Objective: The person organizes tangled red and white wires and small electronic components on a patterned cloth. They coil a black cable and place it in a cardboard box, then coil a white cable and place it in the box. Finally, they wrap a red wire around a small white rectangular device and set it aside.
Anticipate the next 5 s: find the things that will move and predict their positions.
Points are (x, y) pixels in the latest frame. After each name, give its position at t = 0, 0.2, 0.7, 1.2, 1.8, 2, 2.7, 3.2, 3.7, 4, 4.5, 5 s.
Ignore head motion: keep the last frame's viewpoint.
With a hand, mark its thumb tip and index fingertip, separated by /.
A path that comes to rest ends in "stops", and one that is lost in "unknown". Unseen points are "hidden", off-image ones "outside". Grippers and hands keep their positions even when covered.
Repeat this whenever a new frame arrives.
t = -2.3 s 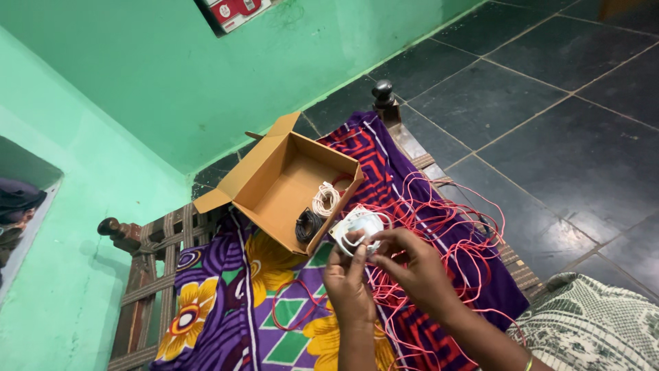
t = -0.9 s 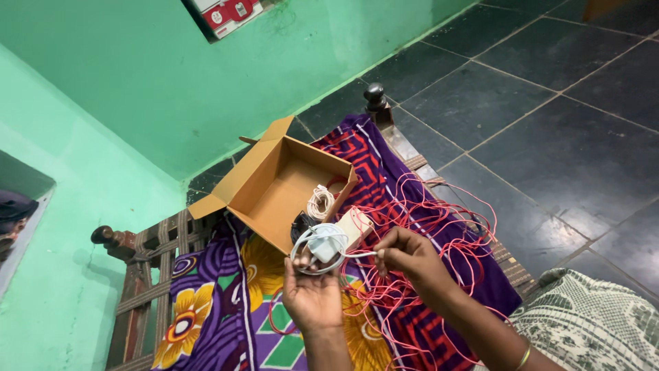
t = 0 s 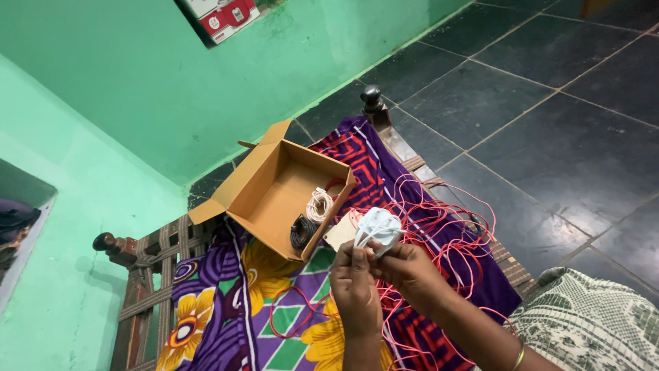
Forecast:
white charger with coiled cable: (379, 229) (376, 229) (379, 232) (361, 242) (373, 251) (362, 253) (286, 251) (261, 221) (274, 211) (275, 212) (291, 209) (291, 209)
left hand: (357, 250)/(368, 250) (356, 249)/(365, 243) (363, 249)/(363, 247) (337, 252)/(343, 250) (336, 255)/(344, 249) (321, 254)/(329, 257) (278, 255)/(282, 248) (274, 219)/(270, 220) (292, 215)/(289, 215) (298, 204)/(295, 203) (370, 229)/(363, 221) (346, 247)/(341, 242)
right hand: (378, 256)/(368, 249) (383, 250)/(371, 250) (378, 250)/(372, 245) (369, 256)/(375, 248) (392, 227)/(368, 240) (401, 218)/(366, 238) (397, 226)/(390, 232) (402, 218)/(394, 224) (409, 211)/(400, 218) (441, 193)/(433, 195) (448, 188)/(438, 187) (398, 282)/(389, 272)

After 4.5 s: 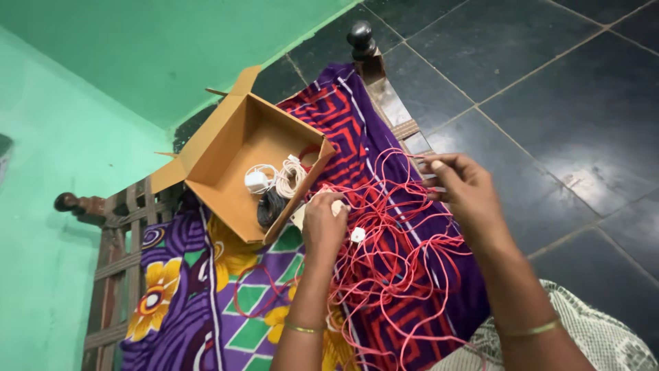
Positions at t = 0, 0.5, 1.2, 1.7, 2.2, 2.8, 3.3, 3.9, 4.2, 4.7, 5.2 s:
cream extension socket box: (309, 211) (324, 210) (324, 203) (333, 204) (338, 239) (172, 248) (98, 295) (167, 287) (198, 274) (309, 289) (308, 330)
tangled red wire with plug: (391, 253) (391, 253) (399, 250) (397, 254) (401, 281) (394, 274) (372, 312) (375, 303) (384, 280) (395, 307) (410, 287)
left hand: (347, 205)/(340, 196) (320, 224)/(316, 216) (317, 206)/(310, 218) (335, 207)/(304, 201) (339, 233)/(313, 191) (130, 259)/(165, 229) (65, 321)/(95, 280) (143, 296)/(151, 293) (196, 272)/(171, 270) (326, 298)/(296, 249) (285, 333)/(288, 265)
right hand: (438, 165)/(427, 162) (376, 262)/(368, 250) (388, 205)/(388, 199) (373, 202)/(373, 194) (380, 195)/(348, 180) (374, 230)/(374, 218) (266, 310)/(250, 279) (289, 345)/(283, 334) (299, 330)/(297, 314) (343, 282)/(344, 268) (336, 269)/(334, 266)

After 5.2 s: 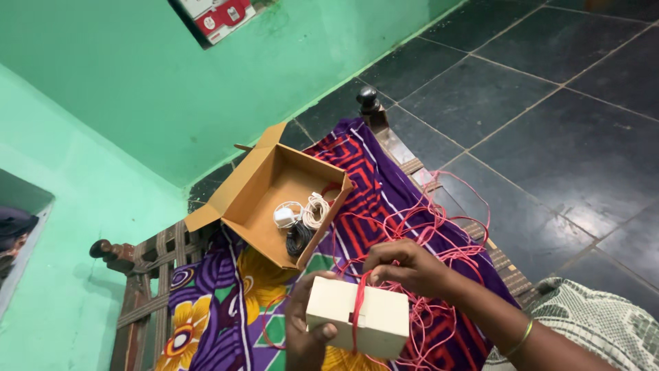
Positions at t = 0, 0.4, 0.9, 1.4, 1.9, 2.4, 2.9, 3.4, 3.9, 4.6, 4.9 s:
cream extension socket box: (357, 316) (321, 279) (282, 283) (278, 279) (333, 291) (362, 314) (355, 277) (350, 258) (288, 276) (342, 273) (353, 273)
tangled red wire with plug: (432, 289) (420, 259) (409, 261) (408, 267) (412, 259) (431, 304) (423, 300) (418, 302) (408, 303) (413, 294) (419, 293)
left hand: (336, 326)/(329, 276) (282, 301)/(285, 269) (243, 317)/(253, 278) (270, 284)/(242, 294) (341, 285)/(315, 266) (353, 302)/(347, 271) (311, 263)/(305, 248) (352, 259)/(329, 249) (284, 276)/(270, 275) (311, 278)/(329, 263) (313, 273)/(347, 260)
right hand: (369, 278)/(366, 277) (358, 293)/(345, 278) (357, 275)/(351, 264) (353, 326)/(343, 313) (367, 305)/(363, 289) (381, 335)/(346, 271) (372, 283)/(357, 244) (366, 272)/(357, 226) (368, 286)/(355, 248) (379, 249)/(376, 255) (374, 250)/(367, 243)

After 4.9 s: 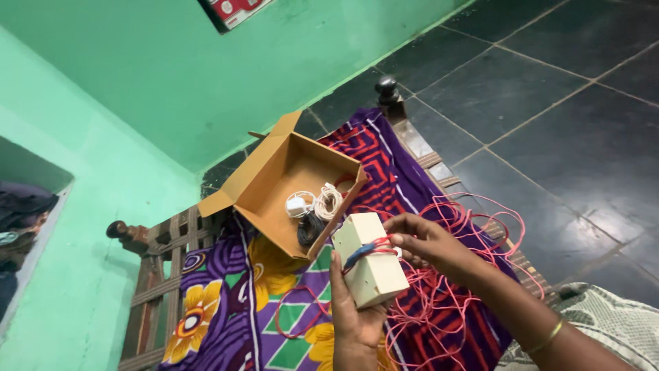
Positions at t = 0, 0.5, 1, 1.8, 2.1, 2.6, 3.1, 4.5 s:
cream extension socket box: (370, 260) (405, 270) (403, 234) (362, 247) (331, 257) (340, 258) (377, 258) (394, 230)
tangled red wire with plug: (438, 283) (460, 279) (451, 291) (440, 292) (435, 255) (427, 278) (441, 284) (439, 293)
left hand: (329, 258)/(364, 246) (366, 253)/(422, 249) (359, 249)/(400, 244) (361, 253)/(330, 249) (318, 262)/(311, 254) (304, 264)/(333, 252) (345, 260)/(385, 260) (393, 267)/(401, 231)
right hand: (393, 238)/(385, 230) (439, 263)/(378, 242) (435, 231)/(408, 231) (382, 254)/(377, 222) (369, 274)/(359, 258) (386, 261)/(378, 250) (403, 274)/(378, 224) (405, 227)/(400, 245)

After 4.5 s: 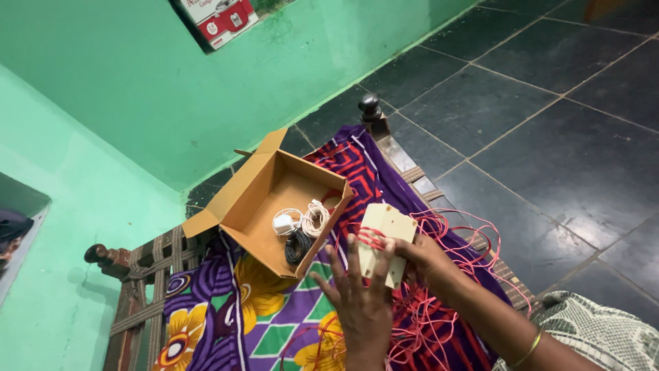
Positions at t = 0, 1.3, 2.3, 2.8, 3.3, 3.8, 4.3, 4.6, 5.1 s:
cream extension socket box: (382, 243) (360, 258) (316, 257) (341, 258) (379, 280) (385, 279) (370, 262) (364, 269) (353, 272)
tangled red wire with plug: (427, 304) (428, 296) (424, 293) (423, 299) (441, 304) (443, 310) (434, 299) (433, 303) (427, 301)
left hand: (381, 280)/(388, 245) (386, 278)/(336, 247) (299, 271)/(306, 256) (313, 272)/(330, 259) (343, 278)/(369, 263) (345, 281)/(370, 268) (412, 292)/(321, 256) (398, 284)/(318, 264) (372, 284)/(321, 263)
right hand: (392, 240)/(388, 258) (373, 261)/(375, 251) (378, 278)/(378, 285) (381, 273)/(373, 265) (394, 300)/(363, 241) (400, 307)/(370, 246) (392, 271)/(375, 249) (381, 269)/(371, 249) (376, 272)/(362, 250)

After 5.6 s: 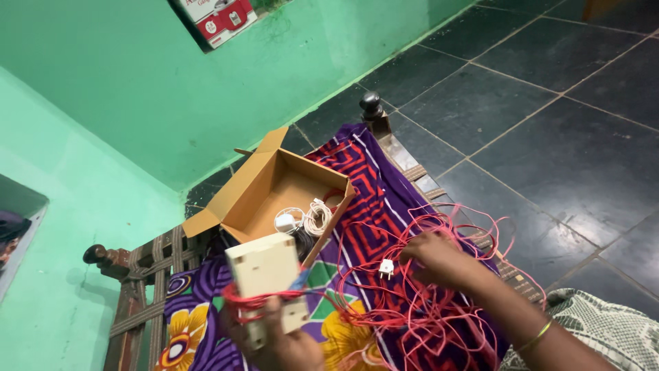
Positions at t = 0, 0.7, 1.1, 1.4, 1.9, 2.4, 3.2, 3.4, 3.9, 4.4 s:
cream extension socket box: (268, 286) (315, 278) (320, 276) (297, 278) (297, 286) (325, 281) (384, 287) (387, 282) (398, 272) (386, 241)
tangled red wire with plug: (427, 294) (420, 300) (429, 274) (431, 270) (437, 273) (436, 292) (447, 296) (449, 300) (454, 302) (443, 303)
left hand: (272, 301)/(236, 288) (331, 285)/(286, 273) (343, 281)/(296, 270) (319, 281)/(271, 275) (299, 289)/(270, 279) (305, 287)/(315, 271) (344, 286)/(378, 269) (348, 281)/(380, 265) (350, 276)/(405, 264) (419, 283)/(342, 244)
right hand: (413, 272)/(400, 261) (375, 271)/(361, 285) (366, 289)/(354, 302) (360, 313)/(356, 317) (365, 305)/(351, 295) (372, 285)/(365, 289) (413, 312)/(373, 256) (417, 305)/(374, 254) (435, 285)/(377, 244) (413, 231)/(391, 245)

